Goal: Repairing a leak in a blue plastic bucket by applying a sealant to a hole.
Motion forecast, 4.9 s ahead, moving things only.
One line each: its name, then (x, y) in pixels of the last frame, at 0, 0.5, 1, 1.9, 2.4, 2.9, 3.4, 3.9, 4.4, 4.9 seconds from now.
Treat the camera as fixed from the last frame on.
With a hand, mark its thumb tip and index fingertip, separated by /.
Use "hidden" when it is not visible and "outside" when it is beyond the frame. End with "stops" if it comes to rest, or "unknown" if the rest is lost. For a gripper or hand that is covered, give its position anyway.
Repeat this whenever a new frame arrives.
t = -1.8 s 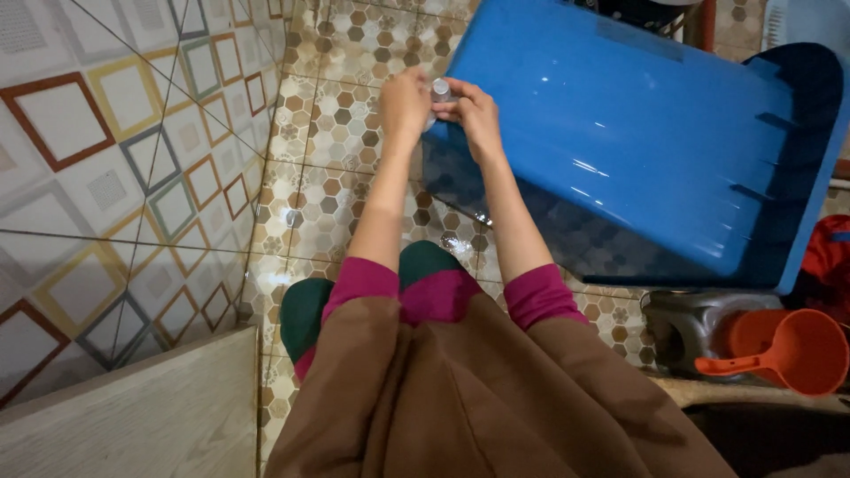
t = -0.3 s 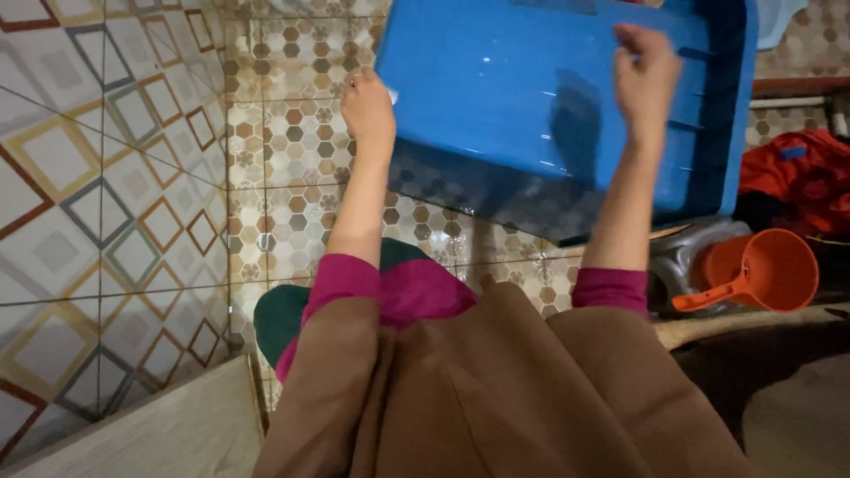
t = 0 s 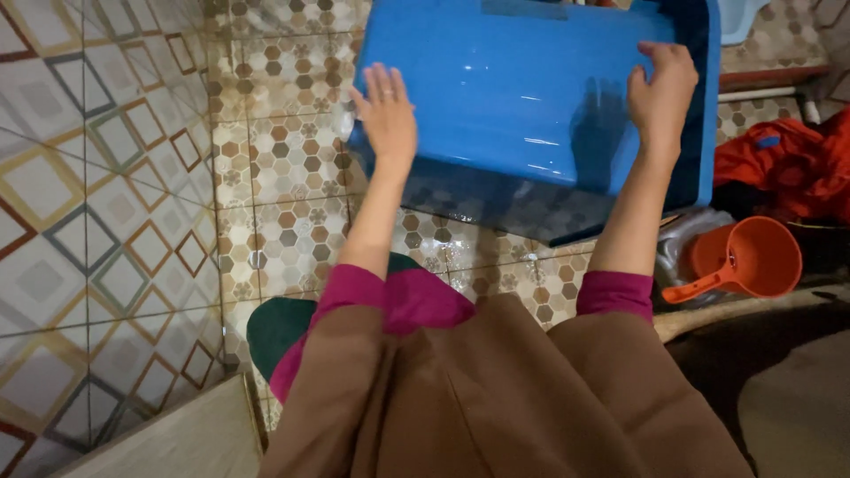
large blue plastic tub: (531, 106) (532, 106) (526, 110) (481, 102) (400, 140) (363, 119) (350, 134) (350, 139) (408, 118) (411, 120)
left hand: (399, 102)/(383, 69) (510, 139)/(490, 94) (509, 146)/(486, 97) (439, 147)/(400, 107) (425, 65)/(411, 18) (238, 90)/(201, 24) (155, 104)/(95, 55) (239, 148)/(142, 104) (440, 99)/(327, 88) (526, 86)/(457, 57)
right hand: (644, 67)/(645, 43) (679, 101)/(708, 64) (708, 139)/(724, 88) (678, 23)/outside unknown

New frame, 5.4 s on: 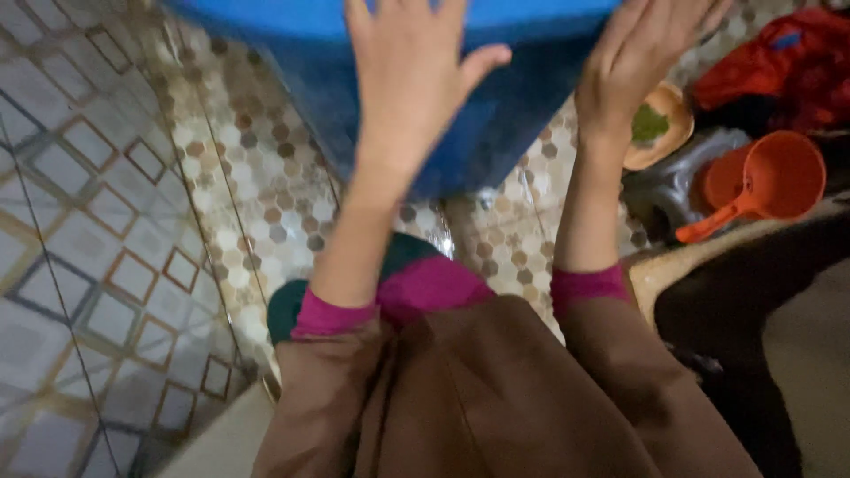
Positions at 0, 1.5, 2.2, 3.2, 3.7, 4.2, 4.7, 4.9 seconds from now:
large blue plastic tub: (425, 73) outside outside outside (466, 6) (537, 19) outside outside
left hand: (509, 51)/outside (454, 129)/(463, 58) (541, 63)/outside (575, 181)/(580, 123) (372, 203)/(321, 153) (595, 218)/(506, 204) (492, 164)/(467, 101) (463, 141)/(433, 73)
right hand: (642, 2)/outside (532, 181)/(539, 127) (612, 316)/(627, 264) (567, 301)/(580, 259) (514, 247)/(506, 244) (674, 192)/(674, 189) (731, 195)/(732, 192) (626, 215)/(645, 206)

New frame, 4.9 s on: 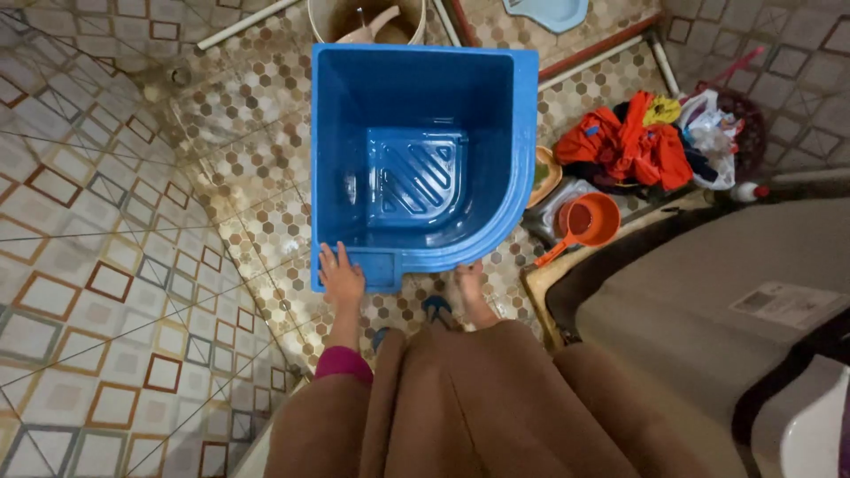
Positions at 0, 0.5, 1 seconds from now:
large blue plastic tub: (418, 162) (425, 142) (432, 157)
left hand: (357, 264)/(338, 239) (383, 254)/(360, 230) (405, 281)/(388, 260)
right hand: (461, 266)/(478, 254) (494, 220)/(517, 202) (489, 236)/(491, 230)

